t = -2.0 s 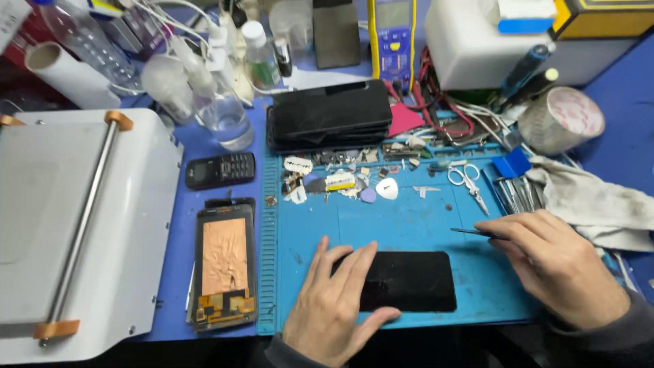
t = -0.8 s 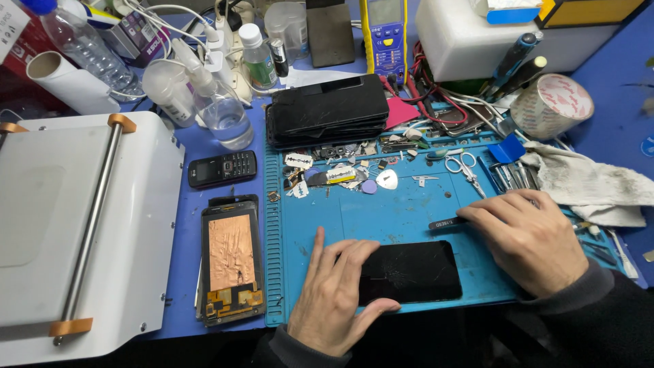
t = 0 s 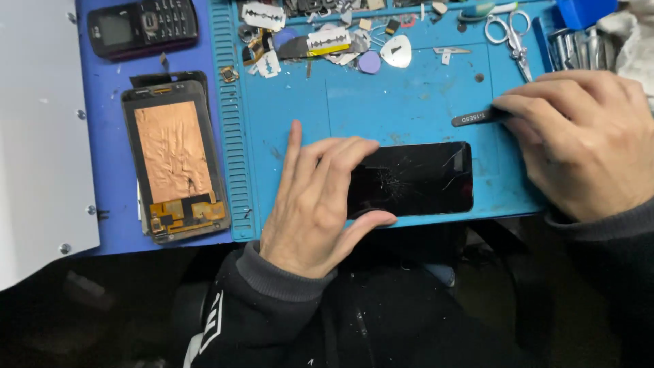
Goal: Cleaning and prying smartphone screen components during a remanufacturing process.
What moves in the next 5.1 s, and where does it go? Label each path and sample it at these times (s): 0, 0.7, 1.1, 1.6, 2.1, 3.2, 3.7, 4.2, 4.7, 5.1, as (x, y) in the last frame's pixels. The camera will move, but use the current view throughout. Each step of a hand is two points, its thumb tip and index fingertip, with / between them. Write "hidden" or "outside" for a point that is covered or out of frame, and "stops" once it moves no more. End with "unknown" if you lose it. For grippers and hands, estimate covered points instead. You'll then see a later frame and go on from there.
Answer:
black smartphone screen with gray metal back: (393, 182) (414, 201) (406, 186) (397, 185) (397, 184) (396, 194) stops
black ESD tweezers: (503, 113) (498, 120) (498, 120) (498, 120) (546, 118) (534, 139) (540, 139) (535, 141) (530, 139) (538, 145)
left hand: (389, 219)/(373, 145) (361, 218)/(364, 200) (368, 227)/(360, 210) (390, 219)/(367, 162) (460, 207)/(455, 172) (447, 189)/(454, 182) (450, 188)/(451, 184) (452, 188)/(451, 189) (450, 184)/(449, 180) (452, 184)/(451, 183)
right hand: (523, 119)/(506, 103) (471, 214)/(470, 207) (484, 234)/(490, 201) (572, 175)/(564, 153) (528, 124)/(520, 102) (499, 151)/(518, 136) (497, 152)/(512, 144) (492, 150)/(511, 146) (487, 150)/(502, 146) (496, 153)/(508, 151)

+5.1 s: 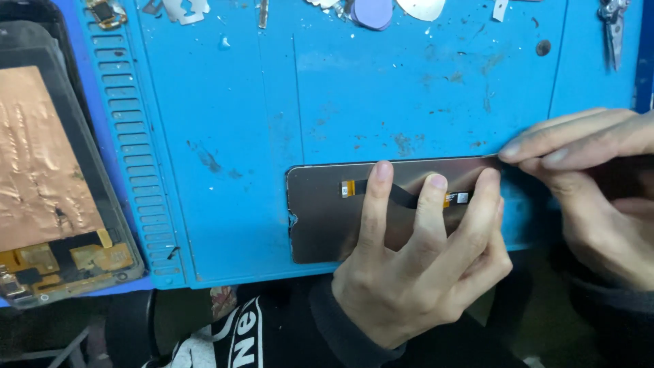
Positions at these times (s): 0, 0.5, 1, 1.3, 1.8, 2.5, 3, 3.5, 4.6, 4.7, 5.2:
black smartphone screen with gray metal back: (394, 209) (393, 211) (392, 213) (397, 214) (393, 215) (396, 218) (399, 217) (394, 216) (393, 219) stops
black ESD tweezers: (625, 164) (626, 153) (624, 153) (622, 151) (628, 151) (632, 156) (642, 162) (624, 156) (570, 175) (582, 166) (555, 164)
left hand: (477, 208)/(479, 212) (477, 208)/(484, 211) (472, 209)/(485, 210) (475, 211)/(481, 216) (470, 213)/(484, 215) (463, 211)/(485, 216) (465, 220)/(470, 237) (462, 220)/(466, 233) (453, 221)/(462, 235) (454, 221)/(457, 238) (454, 232)/(457, 236)
right hand: (539, 150)/(562, 154) (533, 151)/(547, 155) (527, 152)/(529, 152) (540, 155)/(527, 161) (510, 162)/(533, 142) (576, 152)/(559, 150) (560, 159)/(542, 154) (531, 165)/(526, 158) (486, 194)/(478, 176) (489, 176)/(493, 164) (471, 176)/(469, 167)

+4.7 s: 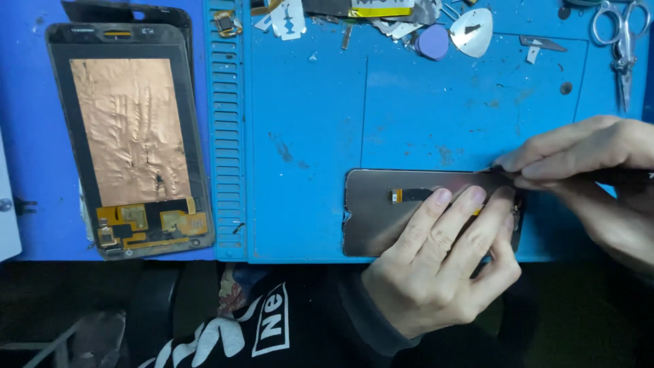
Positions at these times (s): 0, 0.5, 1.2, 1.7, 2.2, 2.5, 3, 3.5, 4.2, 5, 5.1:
black smartphone screen with gray metal back: (432, 214) (433, 215) (435, 215) (430, 215) (440, 218) (439, 217) (438, 217) (439, 218) (443, 219) (443, 225) (440, 224)
black ESD tweezers: (608, 176) (585, 172) (581, 178) (571, 174) (607, 169) (601, 166) (589, 174) (599, 171) (612, 164) (621, 176) (624, 174)
left hand: (489, 217)/(493, 230) (491, 225)/(494, 228) (491, 227)/(495, 233) (494, 231)/(498, 235) (499, 224)/(499, 236) (500, 227)/(502, 233) (496, 234)/(502, 235) (502, 235)/(507, 233) (506, 237)/(510, 231) (465, 261)/(478, 256) (465, 254)/(474, 249)
right hand: (521, 182)/(528, 171) (505, 181)/(507, 171) (501, 191)/(502, 180) (504, 189)/(507, 173) (513, 178)/(515, 180) (513, 174)/(529, 164) (500, 182)/(511, 174) (525, 179)/(544, 168) (524, 174)/(537, 162) (551, 178)/(549, 180) (556, 181)/(535, 184)

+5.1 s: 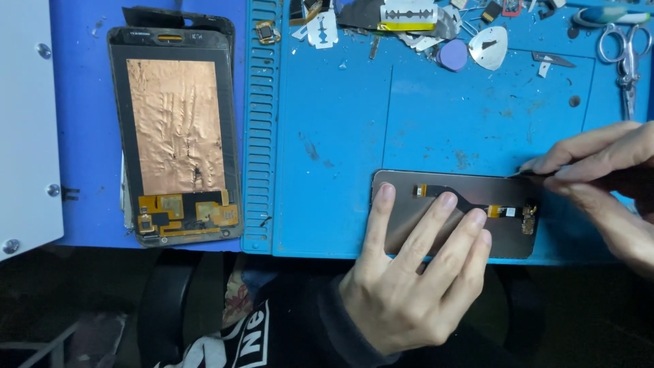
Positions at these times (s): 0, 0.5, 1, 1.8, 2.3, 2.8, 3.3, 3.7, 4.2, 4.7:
black ESD tweezers: (618, 178) (621, 173) (546, 173) (507, 165) (534, 159) (579, 172) (577, 177) (593, 170) (529, 175) (512, 167)
left hand: (476, 244)/(485, 237) (474, 240)/(484, 229) (469, 242)/(476, 226) (466, 242)/(471, 232) (470, 244)/(476, 227) (476, 246)/(485, 230) (475, 247)/(487, 234) (474, 245)/(486, 235) (468, 247)/(478, 231) (465, 247)/(474, 229)
right hand: (557, 185)/(537, 187) (563, 185)/(543, 187) (480, 192)/(483, 174) (456, 186)/(459, 168) (469, 184)/(476, 166) (499, 188)/(510, 171) (511, 199)/(511, 184) (508, 177)/(516, 177) (470, 190)/(465, 180) (453, 187)/(458, 178)

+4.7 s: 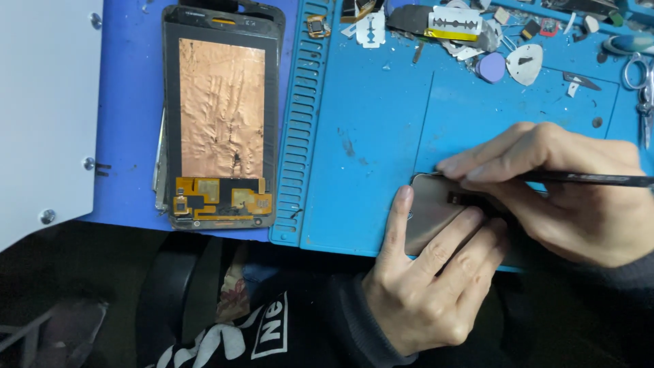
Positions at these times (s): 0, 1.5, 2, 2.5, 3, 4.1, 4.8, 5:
black smartphone screen with gray metal back: (486, 221) (502, 211) (515, 227) (523, 248) hidden (482, 268) (490, 265) (488, 265)
black ESD tweezers: (547, 177) outside outside outside outside outside (632, 278) (627, 276)
left hand: (492, 253)/(504, 236) (573, 269)/(586, 158) outside/(587, 177) (620, 299)/outside unknown
right hand: (482, 194)/(491, 184) (640, 195)/outside outside outside outside (589, 221)/(641, 211) (553, 236)/(605, 230) (553, 233)/(586, 222)

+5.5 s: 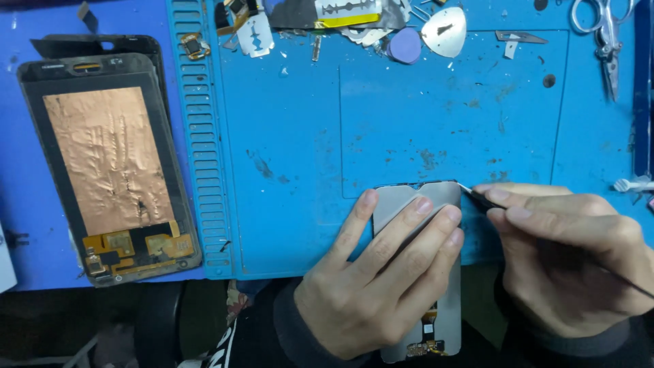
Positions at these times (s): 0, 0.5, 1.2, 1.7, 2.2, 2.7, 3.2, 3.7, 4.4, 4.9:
black smartphone screen with gray metal back: (418, 271) (418, 276) (416, 279) (416, 276) (417, 287) (413, 299) (356, 252) (354, 226) (370, 211) (384, 198)
black ESD tweezers: (562, 247) (579, 209) (575, 211) (570, 211) (573, 204) (547, 191) (564, 220) (571, 263) (590, 273) (600, 270)
left hand: (435, 254)/(458, 231) (440, 259)/(460, 240) (438, 262)/(458, 244) (437, 262)/(457, 243) (441, 270)/(459, 252) (433, 289)/(452, 270) (361, 353)/(366, 354) (336, 267)/(352, 219) (408, 228)/(404, 226) (450, 231)/(460, 183)
right hand: (486, 217)/(525, 214) (520, 209)/(548, 189) (517, 210)/(538, 190) (513, 214)/(536, 197) (508, 208)/(530, 190) (494, 214)/(500, 199) (509, 236)/(514, 221) (483, 243)/(527, 237) (506, 249)/(553, 242) (517, 241)/(562, 234)

